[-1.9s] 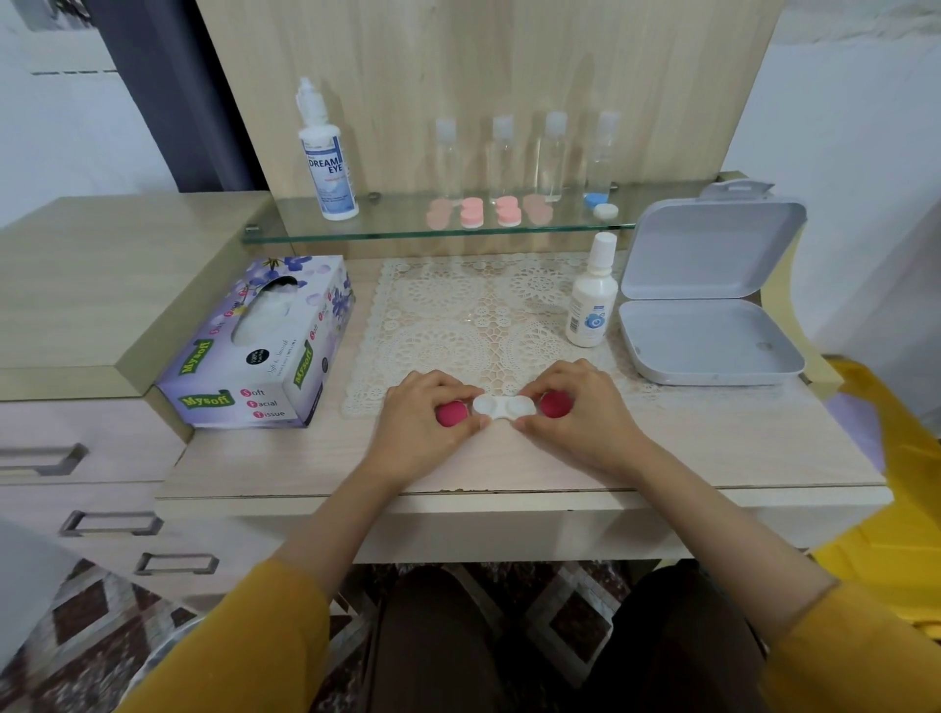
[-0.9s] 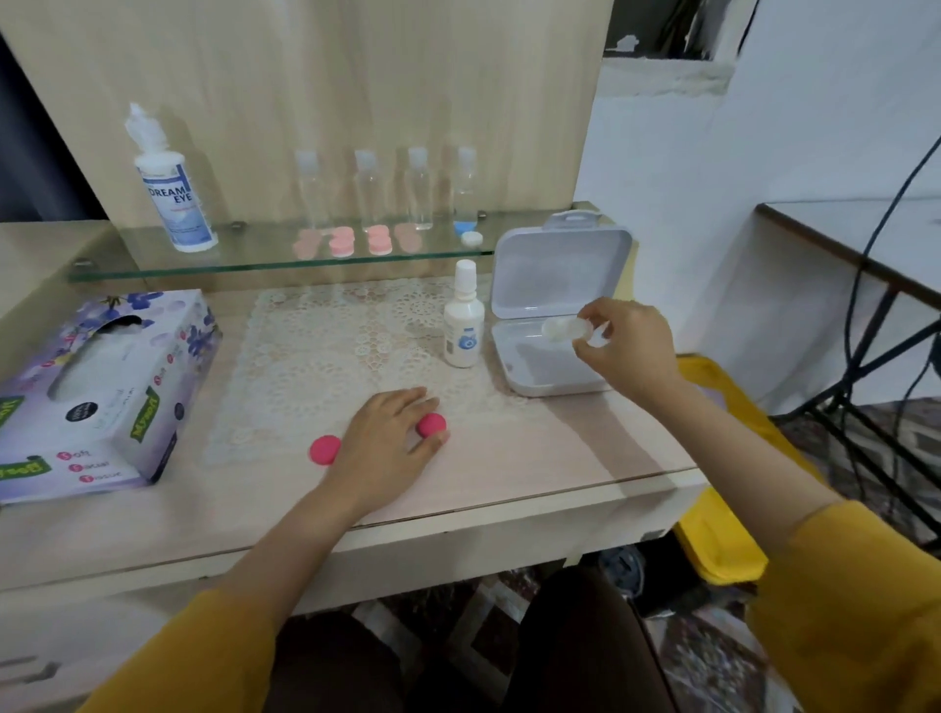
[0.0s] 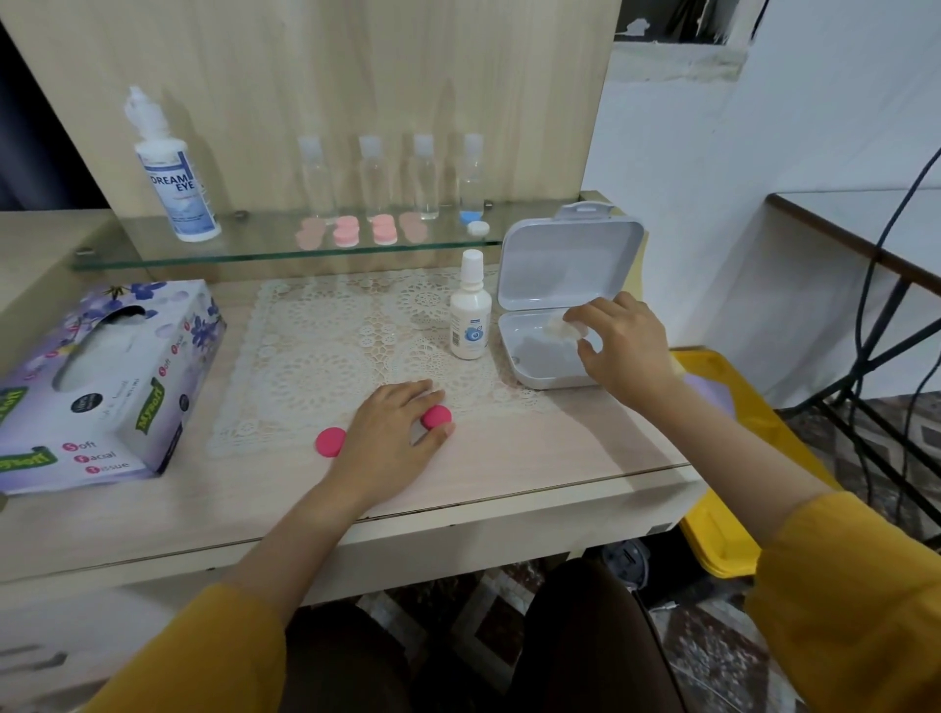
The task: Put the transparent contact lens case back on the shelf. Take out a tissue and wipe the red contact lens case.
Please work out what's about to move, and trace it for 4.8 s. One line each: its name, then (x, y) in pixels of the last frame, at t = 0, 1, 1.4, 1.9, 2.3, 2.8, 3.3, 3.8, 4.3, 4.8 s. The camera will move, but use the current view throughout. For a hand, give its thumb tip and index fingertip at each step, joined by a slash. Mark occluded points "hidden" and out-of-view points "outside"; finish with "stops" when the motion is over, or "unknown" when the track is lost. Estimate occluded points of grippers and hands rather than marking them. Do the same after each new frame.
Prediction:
white contact lens case base: (565, 329) (442, 380) (383, 412) (379, 416) (377, 417) (378, 416) (376, 417) (378, 416) hidden hidden
white tissue: hidden hidden hidden hidden hidden (124, 333) (107, 338) (220, 315) (338, 426) (341, 430)
left hand: (453, 423)/(444, 383) (335, 384)/(347, 363) (288, 422)/(297, 394) (257, 366)/(270, 351) (106, 335)/(113, 322) (95, 349)/(124, 347) (80, 312)/(92, 315) (194, 288)/(202, 274) (338, 393)/(343, 384) (334, 391)/(344, 382)
right hand: (591, 346)/(574, 321) (453, 386)/(456, 367) (395, 415)/(392, 400) (387, 420)/(393, 409) (376, 427)/(390, 410) (376, 429)/(389, 403) (376, 432)/(390, 407) (377, 426)/(394, 397) (351, 404)/(363, 380) (359, 422)/(359, 421)

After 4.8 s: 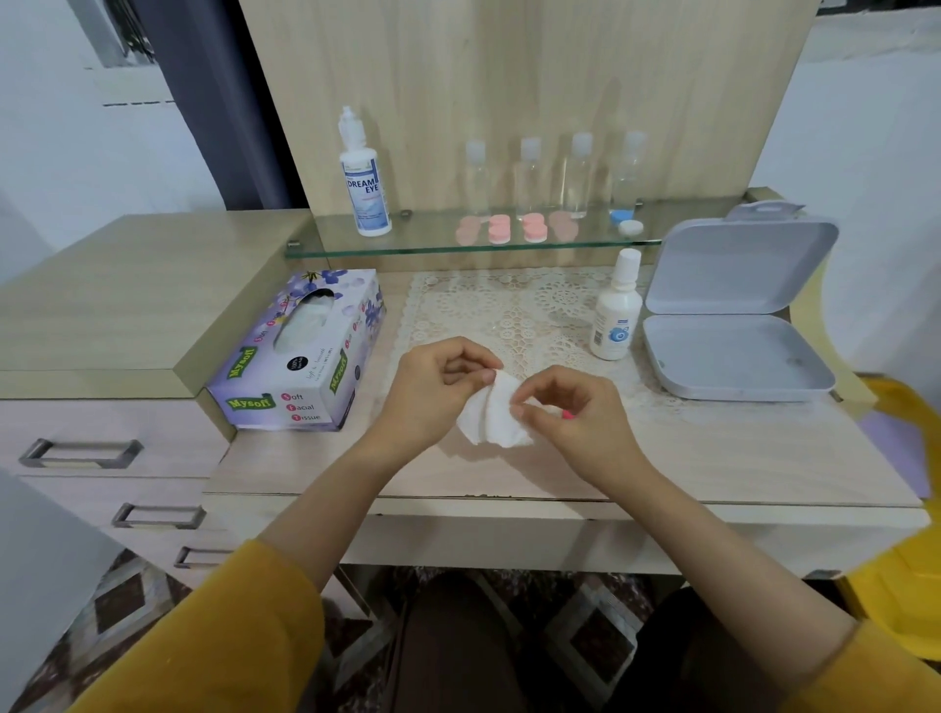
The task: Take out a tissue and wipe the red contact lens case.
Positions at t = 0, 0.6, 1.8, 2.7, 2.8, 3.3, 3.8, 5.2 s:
white tissue: (496, 412) (470, 406) (500, 433) (499, 420) (500, 425) (496, 417) (499, 423) (504, 415)
left hand: (490, 375)/(503, 367) (472, 379)/(479, 384) (512, 414)/(507, 418) (506, 418)/(501, 420) (505, 418)/(498, 418) (503, 419)/(500, 419) (503, 421)/(501, 418) (507, 399)/(510, 389)
right hand: (510, 407)/(514, 405) (552, 394)/(544, 377) (531, 419)/(524, 399) (535, 420)/(539, 421) (537, 422)/(537, 420) (536, 421)/(538, 423) (534, 421)/(532, 418) (529, 408)/(529, 389)

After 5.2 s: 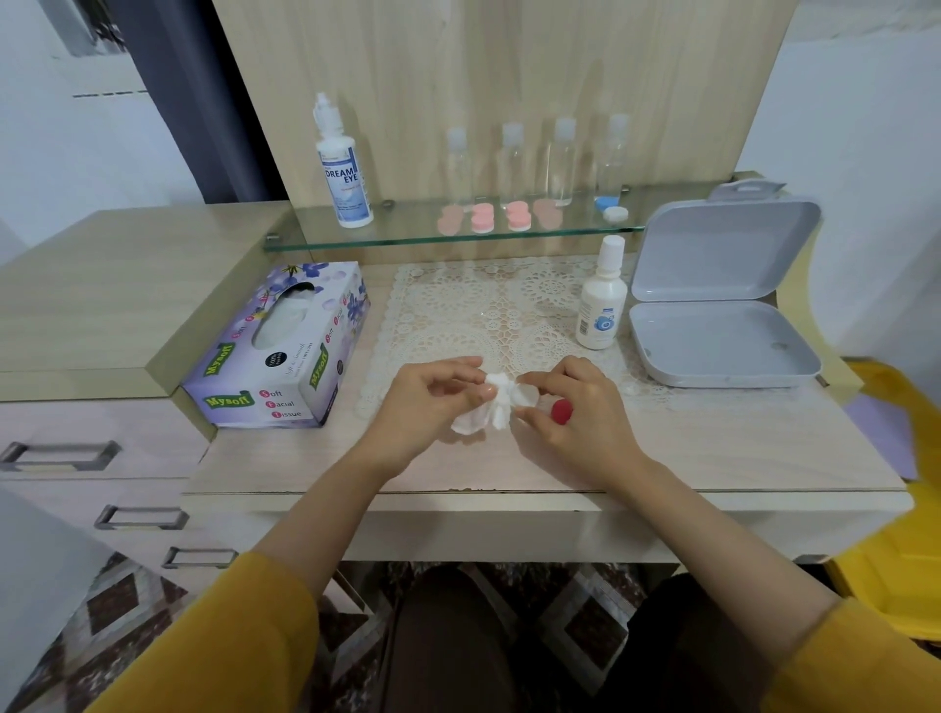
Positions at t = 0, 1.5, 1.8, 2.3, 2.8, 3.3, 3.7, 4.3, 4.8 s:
white contact lens case base: (513, 394) (503, 400) (504, 401) (500, 408) stops
white tissue: (487, 407) (529, 397) (540, 413) (530, 418) (532, 421) (536, 411) (530, 422) (537, 422) (537, 419)
left hand: (490, 392)/(493, 381) (500, 413)/(501, 383) (497, 412)/(501, 384) (495, 420)/(495, 390) stops
right hand: (511, 399)/(513, 381) (524, 389)/(525, 392) (520, 412)/(530, 400) (525, 425)/(518, 412) (528, 421)/(521, 419) (537, 414)/(527, 406) (523, 422)/(521, 419) (526, 422)/(534, 424) (525, 421)/(532, 422)

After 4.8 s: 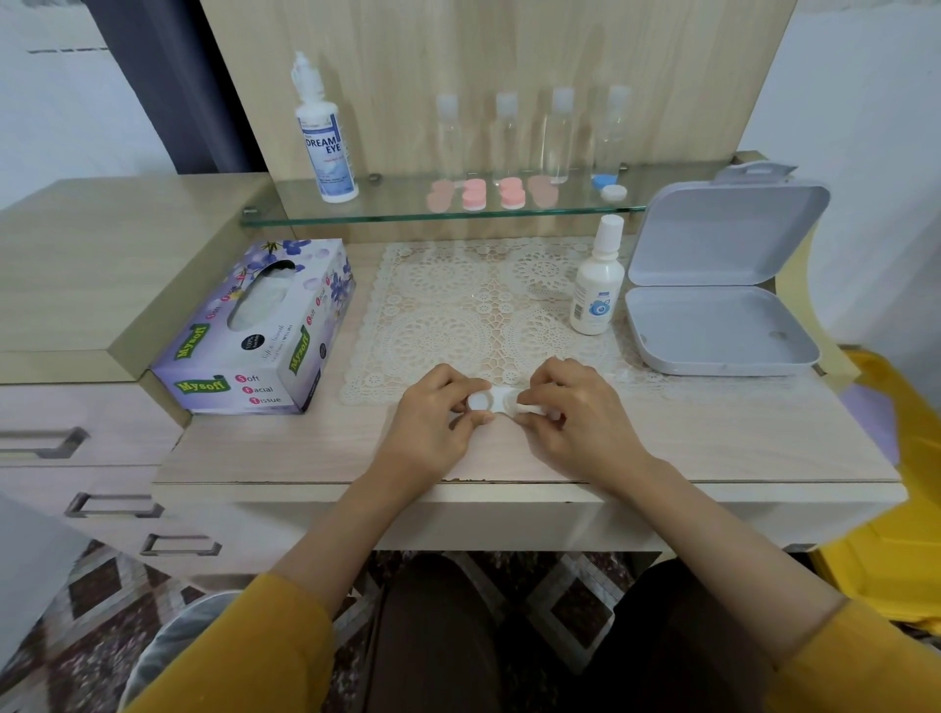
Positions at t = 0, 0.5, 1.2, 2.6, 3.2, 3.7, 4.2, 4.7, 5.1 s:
white contact lens case base: (496, 400) (481, 364) (507, 367) (515, 378) (514, 379) (514, 378) (524, 353) (497, 361) (507, 374)
white tissue: (529, 407) (532, 398) (530, 404) (475, 403) (477, 409) (492, 412) (491, 393) (566, 384) (551, 391)
left hand: (489, 411)/(488, 385) (468, 366)/(460, 348) (520, 404)/(505, 377) (496, 378)/(500, 358) (490, 384)/(497, 361) (501, 377)/(498, 363) (490, 338)/(506, 338) (482, 360)/(489, 335) (498, 368)/(505, 344)
right hand: (517, 409)/(523, 410) (524, 395)/(530, 397) (513, 381)/(511, 366) (533, 371)/(527, 355) (529, 370)/(520, 356) (529, 371)/(520, 357) (502, 388)/(514, 390) (570, 366)/(578, 369) (534, 371)/(558, 374)

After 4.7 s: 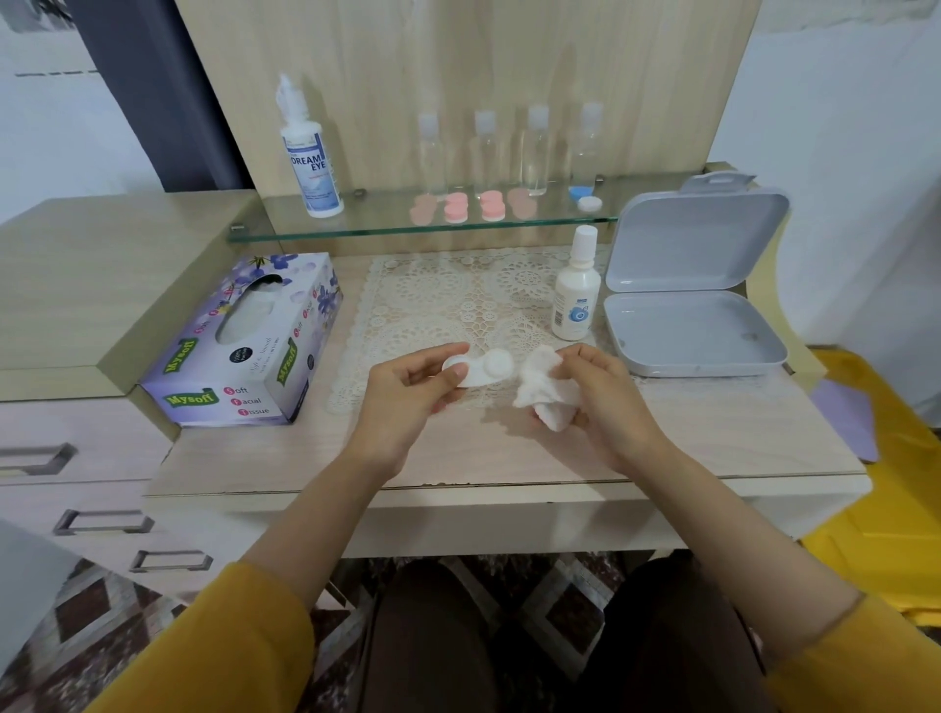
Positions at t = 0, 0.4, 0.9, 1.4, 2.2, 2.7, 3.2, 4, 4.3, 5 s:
white contact lens case base: (479, 368) (489, 380) (487, 386) (475, 380) (483, 378) (486, 397) hidden hidden hidden hidden
white tissue: (545, 388) (531, 395) (529, 400) (525, 401) (529, 398) (548, 373) (489, 381) (206, 663) (217, 691) (217, 691)
left hand: (465, 367)/(470, 342) (480, 374)/(486, 351) (479, 382)/(487, 360) (468, 377)/(473, 356) (472, 363)/(479, 371) (473, 401)/(480, 373) (416, 405)/(419, 378) outside outside outside
right hand: (549, 370)/(556, 373) (515, 377)/(537, 378) (516, 381)/(519, 378) (505, 384)/(505, 371) (516, 381)/(510, 358) (536, 350)/(538, 363) (479, 363)/(471, 382) (149, 668)/(160, 685) (115, 679)/(158, 684) (85, 684)/(139, 669)

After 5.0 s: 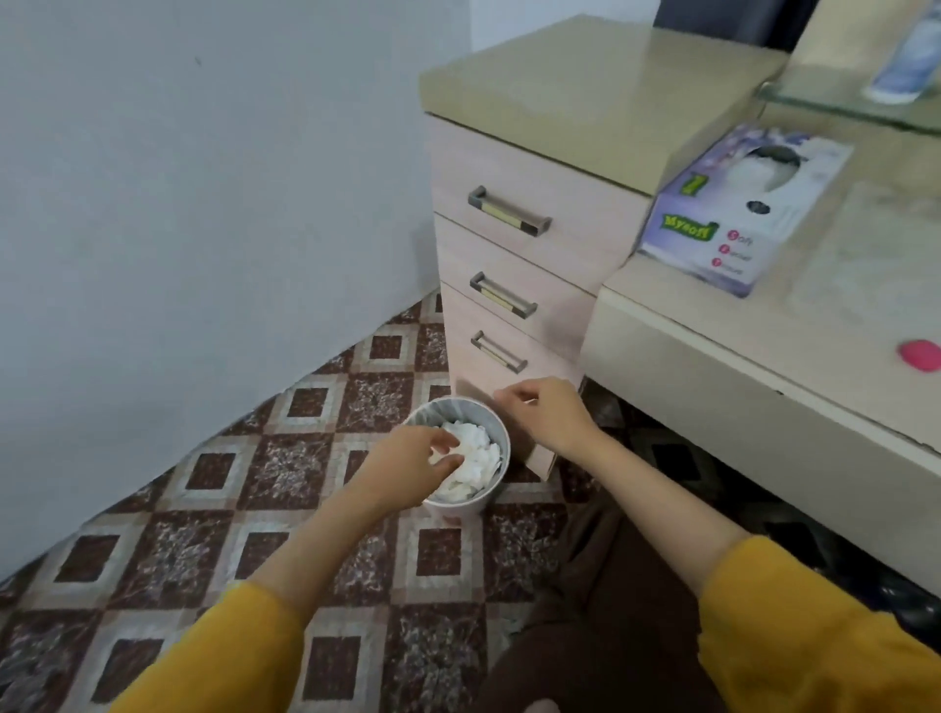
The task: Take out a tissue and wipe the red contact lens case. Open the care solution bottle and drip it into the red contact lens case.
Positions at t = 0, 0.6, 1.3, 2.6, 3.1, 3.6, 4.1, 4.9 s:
left hand: (462, 449)/(460, 439) (807, 358)/(796, 338) (918, 371)/(916, 334) outside/(930, 330) outside outside outside outside
right hand: (491, 388)/(503, 404) (927, 317)/(894, 328) outside outside outside outside outside outside

